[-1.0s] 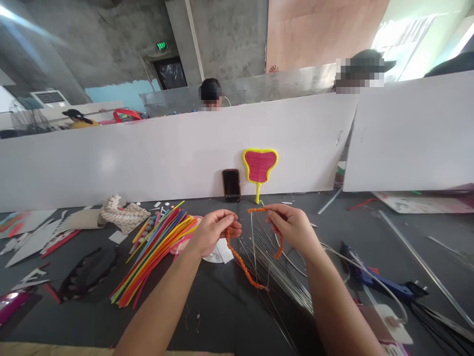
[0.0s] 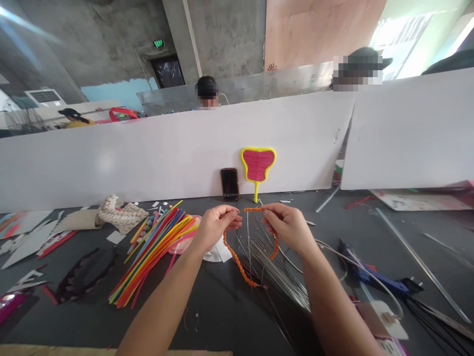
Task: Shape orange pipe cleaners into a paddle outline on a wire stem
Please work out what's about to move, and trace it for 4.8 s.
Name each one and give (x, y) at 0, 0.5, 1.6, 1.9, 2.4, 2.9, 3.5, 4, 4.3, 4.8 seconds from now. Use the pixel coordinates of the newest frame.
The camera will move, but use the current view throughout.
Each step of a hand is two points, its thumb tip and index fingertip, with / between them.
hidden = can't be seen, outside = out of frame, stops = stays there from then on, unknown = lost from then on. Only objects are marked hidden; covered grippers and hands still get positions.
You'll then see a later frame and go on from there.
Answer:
wire paddle frame wrapped in orange pipe cleaners: (250, 245) (246, 241) (245, 237) (250, 231) (257, 263) (261, 266) (261, 256) stops
left hand: (239, 210)/(239, 212) (233, 207)/(233, 210) (231, 203)/(233, 206) (225, 214)/(231, 217) (239, 239)/(239, 244) (243, 240)/(244, 243) (243, 246)/(247, 244) (250, 252)/(250, 255) (250, 250)/(251, 255) (251, 248)/(252, 253)
right hand: (265, 212)/(260, 212) (263, 207)/(259, 207) (264, 201)/(260, 205) (271, 199)/(268, 203) (257, 225)/(250, 219) (249, 223)/(244, 224) (258, 213)/(252, 215) (259, 218)/(249, 207) (246, 231)/(238, 235) (247, 230)/(239, 236)

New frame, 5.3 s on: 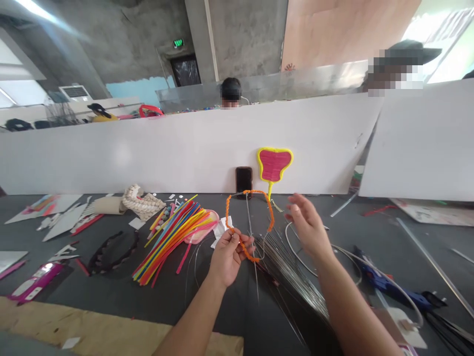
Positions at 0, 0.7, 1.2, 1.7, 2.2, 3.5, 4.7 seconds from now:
wire paddle frame wrapped in orange pipe cleaners: (250, 224) (264, 236) (265, 237) (263, 235) (269, 251) (245, 249) (246, 228)
left hand: (240, 234)/(238, 235) (268, 274)/(261, 264) (268, 275)/(261, 267) (266, 273)/(260, 265) (238, 292)/(241, 278) (259, 298)/(261, 285) (266, 291)/(265, 293)
right hand: (293, 207)/(291, 194) (278, 253)/(272, 249) (279, 251)/(273, 247) (268, 258)/(268, 257) (273, 270)/(274, 269) (261, 321)/(265, 333) (283, 315)/(275, 305)

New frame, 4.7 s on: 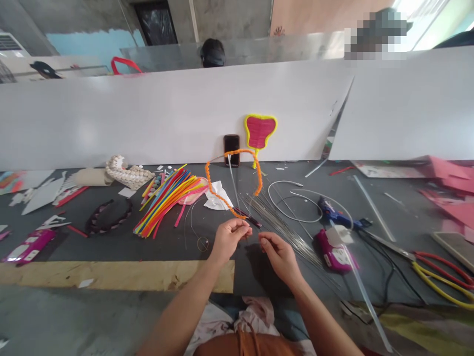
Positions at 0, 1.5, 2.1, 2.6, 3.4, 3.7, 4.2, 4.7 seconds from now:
wire paddle frame wrapped in orange pipe cleaners: (234, 182) (231, 182) (229, 185) (213, 190) (217, 192) (218, 194) (233, 196) (249, 212)
dark red pen: (253, 222) (253, 222) (253, 222) (253, 222) (253, 222) (240, 208) (273, 205) (285, 218)
left hand: (250, 225)/(250, 228) (252, 229)/(250, 233) (242, 233)/(241, 236) (229, 240)/(229, 242) (229, 242)/(230, 243) (228, 243)/(229, 244) (233, 246)/(233, 247) (256, 256)/(248, 260)
right hand: (262, 239)/(257, 236) (252, 244)/(248, 244) (258, 248)/(254, 248) (276, 246)/(278, 251) (268, 214)/(267, 210) (246, 208)/(241, 209) (280, 206)/(273, 204) (250, 239)/(243, 238)

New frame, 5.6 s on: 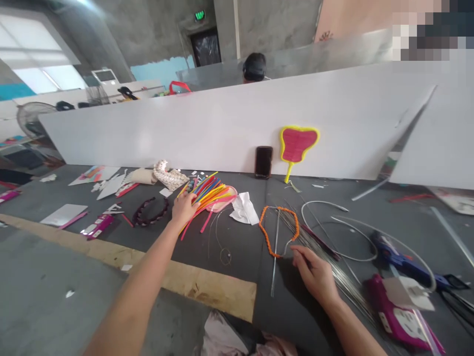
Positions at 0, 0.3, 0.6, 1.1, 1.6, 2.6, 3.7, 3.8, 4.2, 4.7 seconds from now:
bundle of multicolored pipe cleaners: (199, 198) (200, 197) (200, 197) (197, 201) (180, 188) (197, 201) (200, 207) (200, 207) stops
left hand: (198, 203)/(198, 198) (198, 203)/(200, 202) (194, 197)/(196, 198) (193, 201)/(194, 198) (175, 196)/(173, 187) (193, 212)/(193, 203) (200, 217)/(207, 204) (202, 215)/(208, 207) (204, 213)/(209, 207) (209, 215)/(213, 208)
right hand: (295, 252)/(289, 249) (295, 251)/(290, 249) (296, 249)/(290, 247) (295, 251)/(290, 248) (297, 251)/(293, 248) (215, 172)/(213, 173) (216, 180)/(222, 185) (220, 185)/(225, 183) (224, 195)/(226, 200) (221, 197)/(224, 205)

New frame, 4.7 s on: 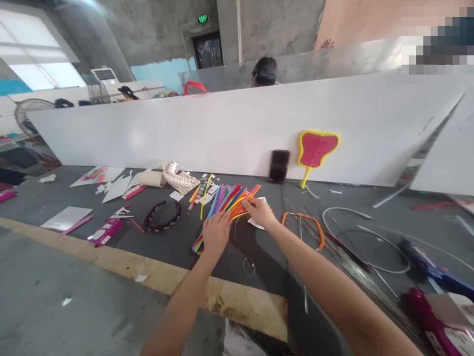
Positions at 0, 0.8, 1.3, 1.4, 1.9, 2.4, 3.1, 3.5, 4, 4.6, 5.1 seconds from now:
wire paddle frame wrapped in orange pipe cleaners: (301, 235) (301, 235) (301, 235) (301, 235) (301, 235) (298, 233) (298, 232) (303, 228) (310, 220) (269, 201) (258, 197)
single orange pipe cleaner: (243, 202) (318, 199) (338, 237) (338, 238) (339, 242) (358, 250) (355, 251) (338, 258) (343, 254) (367, 236) (318, 259)
left hand: (229, 220)/(231, 213) (239, 216)/(240, 208) (313, 262)/(309, 262) (319, 262)/(313, 263) (327, 277)/(317, 280) (287, 215)/(287, 209) (294, 203)/(289, 205) (300, 199)/(294, 200) (305, 248)/(301, 245) (281, 226)/(277, 224) (274, 222)/(270, 218)
right hand: (243, 202)/(245, 209) (339, 185)/(327, 191) (365, 223)/(351, 222) (360, 224)/(348, 223) (353, 227)/(344, 228) (369, 228)/(356, 227) (355, 227)/(350, 230) (329, 233)/(323, 239) (335, 232)/(328, 237) (354, 227)/(344, 219) (300, 248)/(293, 251)

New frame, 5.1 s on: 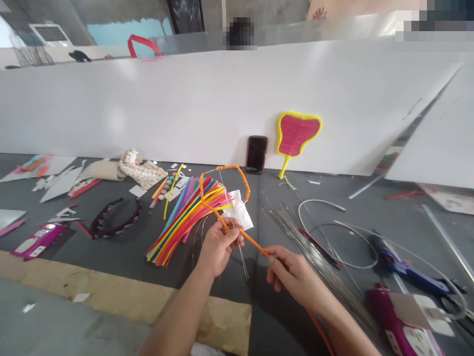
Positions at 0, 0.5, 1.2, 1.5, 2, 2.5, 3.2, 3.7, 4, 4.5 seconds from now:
wire paddle frame wrapped in orange pipe cleaners: (225, 197) (247, 202) (254, 210) (258, 214) (254, 209) (252, 207) (253, 210) (250, 209) stops
single orange pipe cleaner: (285, 272) (281, 305) (302, 304) (305, 307) (306, 309) (310, 308) (313, 310) (316, 313) (303, 295) (299, 304)
left hand: (240, 229)/(237, 223) (258, 243)/(253, 238) (258, 244)/(258, 239) (261, 246)/(259, 241) (260, 249)/(257, 241) (259, 247)/(255, 241) (259, 246)/(256, 240) (259, 246)/(255, 238) stops
right hand: (268, 257)/(261, 259) (261, 255)/(257, 253) (269, 253)/(262, 252) (273, 252)/(264, 252) (269, 252)/(263, 253) (270, 250)/(265, 251) (275, 249)/(264, 250) (272, 251)/(263, 253) (267, 257)/(260, 259) (273, 247)/(261, 252)

